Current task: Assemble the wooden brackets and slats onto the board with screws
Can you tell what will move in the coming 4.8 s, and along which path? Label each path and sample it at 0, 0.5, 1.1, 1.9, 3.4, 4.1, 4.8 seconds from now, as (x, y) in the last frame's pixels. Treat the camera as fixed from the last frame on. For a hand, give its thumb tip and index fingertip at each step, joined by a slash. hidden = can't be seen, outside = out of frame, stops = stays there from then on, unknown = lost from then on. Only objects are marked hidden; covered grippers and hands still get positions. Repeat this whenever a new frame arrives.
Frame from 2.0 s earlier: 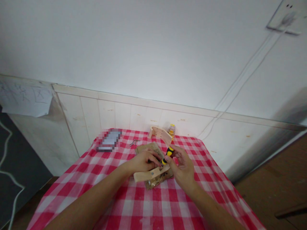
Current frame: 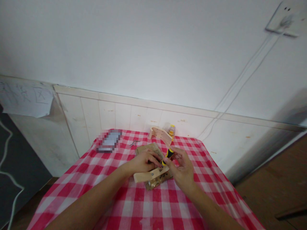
right hand: (166, 156)/(169, 148) (168, 158)/(170, 149) (167, 158)/(169, 150) (163, 158)/(160, 151) (167, 160)/(171, 151) stops

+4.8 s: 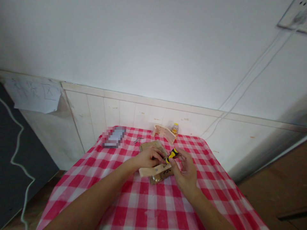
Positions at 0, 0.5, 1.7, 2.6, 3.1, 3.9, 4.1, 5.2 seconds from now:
yellow and black screwdriver: (171, 156) (172, 156) (172, 155) (170, 156) (166, 158) stops
right hand: (172, 158)/(174, 148) (172, 156)/(174, 147) (172, 156)/(175, 146) (169, 159)/(174, 149) (165, 161)/(169, 148) (164, 162)/(167, 149) stops

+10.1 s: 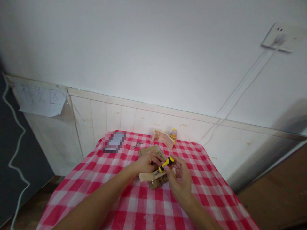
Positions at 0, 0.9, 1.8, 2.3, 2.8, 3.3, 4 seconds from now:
yellow and black screwdriver: (166, 164) (166, 164) (166, 164) (167, 164) (174, 158) (172, 159) (168, 161)
right hand: (166, 165)/(169, 155) (165, 165)/(170, 155) (166, 166)/(169, 154) (165, 165)/(170, 154) (173, 160)/(177, 149) (172, 160)/(174, 147) (168, 163)/(167, 152)

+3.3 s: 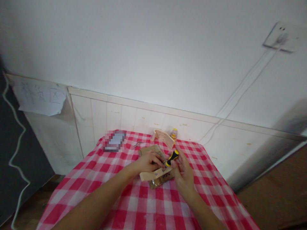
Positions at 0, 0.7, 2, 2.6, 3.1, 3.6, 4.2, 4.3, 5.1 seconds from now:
yellow and black screwdriver: (172, 158) (169, 161) (168, 157) (170, 159) (171, 159) (167, 158) (161, 159) stops
left hand: (161, 167)/(165, 170) (161, 167)/(166, 170) (173, 153)/(168, 152) (174, 156)/(173, 154) (176, 157)/(177, 158) (173, 162)/(171, 160) (164, 164)/(166, 159) (165, 163)/(165, 159) (163, 171)/(161, 159)
right hand: (172, 159)/(174, 147) (169, 163)/(168, 151) (167, 152)/(167, 158) (172, 156)/(166, 164) (173, 156)/(168, 166) (171, 155)/(166, 164) stops

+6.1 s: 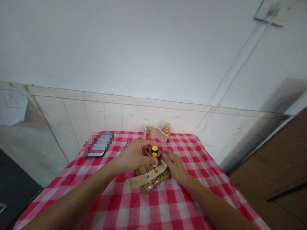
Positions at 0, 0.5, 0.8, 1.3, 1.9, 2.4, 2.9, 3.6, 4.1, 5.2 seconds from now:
yellow and black screwdriver: (154, 155) (157, 156) (157, 158) (159, 157) (159, 156) (159, 157) (152, 158) (151, 159) (151, 161) (153, 156)
left hand: (160, 163)/(157, 154) (161, 164)/(160, 155) (164, 165)/(156, 156) (161, 164)/(162, 160) (162, 162)/(162, 158) (159, 161)/(162, 159) (155, 165)/(153, 158) (154, 167)/(153, 159) (153, 171)/(152, 160) (156, 162)/(159, 151)

